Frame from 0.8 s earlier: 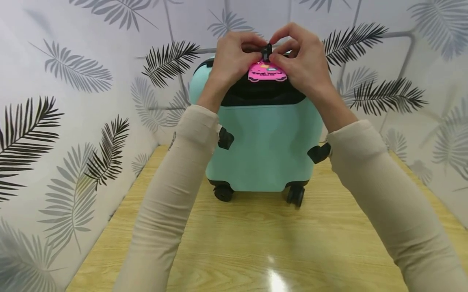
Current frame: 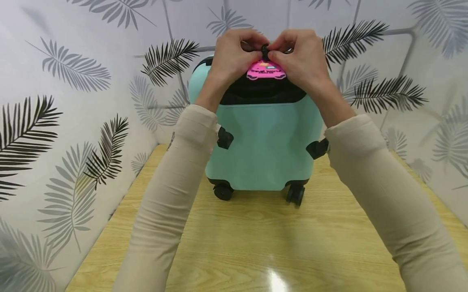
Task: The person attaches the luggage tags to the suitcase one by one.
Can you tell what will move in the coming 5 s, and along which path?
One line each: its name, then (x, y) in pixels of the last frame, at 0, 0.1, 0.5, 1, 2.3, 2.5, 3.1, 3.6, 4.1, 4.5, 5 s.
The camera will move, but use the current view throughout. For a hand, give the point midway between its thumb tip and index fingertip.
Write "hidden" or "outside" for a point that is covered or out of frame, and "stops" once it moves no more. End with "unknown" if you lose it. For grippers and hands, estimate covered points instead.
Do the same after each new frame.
right hand: (267, 59) (267, 59) (266, 59) (267, 56) (263, 47) (264, 48) (264, 45) (265, 47) (263, 43) (263, 48) (265, 41)

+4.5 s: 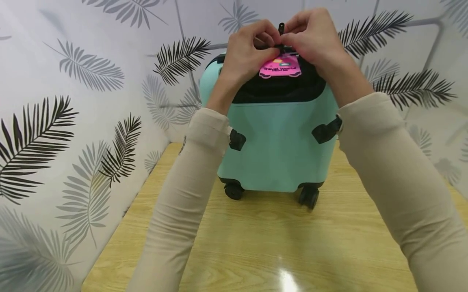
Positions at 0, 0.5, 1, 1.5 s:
left hand: (276, 54) (276, 52) (271, 45) (231, 32)
right hand: (277, 44) (280, 37) (292, 18) (339, 14)

